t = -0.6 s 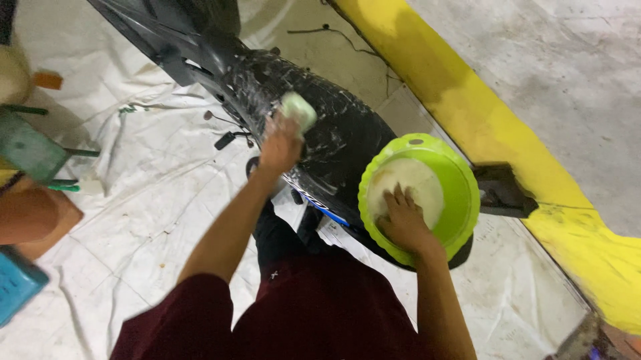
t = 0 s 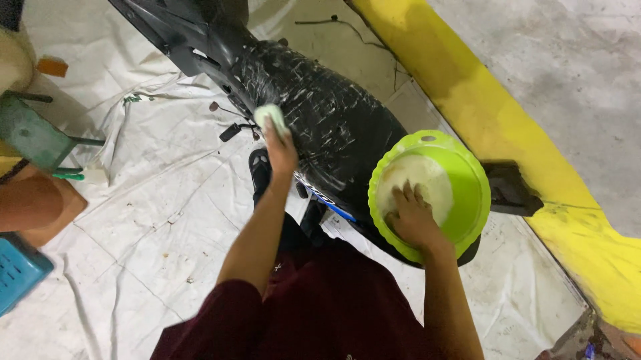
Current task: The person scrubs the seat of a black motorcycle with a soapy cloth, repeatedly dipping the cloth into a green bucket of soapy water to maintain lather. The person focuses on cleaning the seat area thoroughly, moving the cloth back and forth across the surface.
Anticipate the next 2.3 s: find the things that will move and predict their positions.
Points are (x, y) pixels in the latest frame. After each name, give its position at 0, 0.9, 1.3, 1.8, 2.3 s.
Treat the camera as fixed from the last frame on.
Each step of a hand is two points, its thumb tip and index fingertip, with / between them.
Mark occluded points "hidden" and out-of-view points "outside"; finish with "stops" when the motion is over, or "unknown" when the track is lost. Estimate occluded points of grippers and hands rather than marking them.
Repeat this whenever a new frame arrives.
pale green soapy cloth: (269, 119) (283, 122) (245, 64) (259, 39) (268, 46)
green plastic bucket: (430, 197) (433, 197) (437, 199) (444, 197) (453, 206)
left hand: (287, 134)/(270, 116) (306, 130)/(282, 116) (260, 61)/(241, 59) (266, 52)/(261, 35) (267, 41)/(269, 45)
right hand: (388, 217)/(395, 190) (389, 217)/(397, 189) (392, 216)/(401, 189) (398, 211)/(407, 184) (404, 211)/(416, 190)

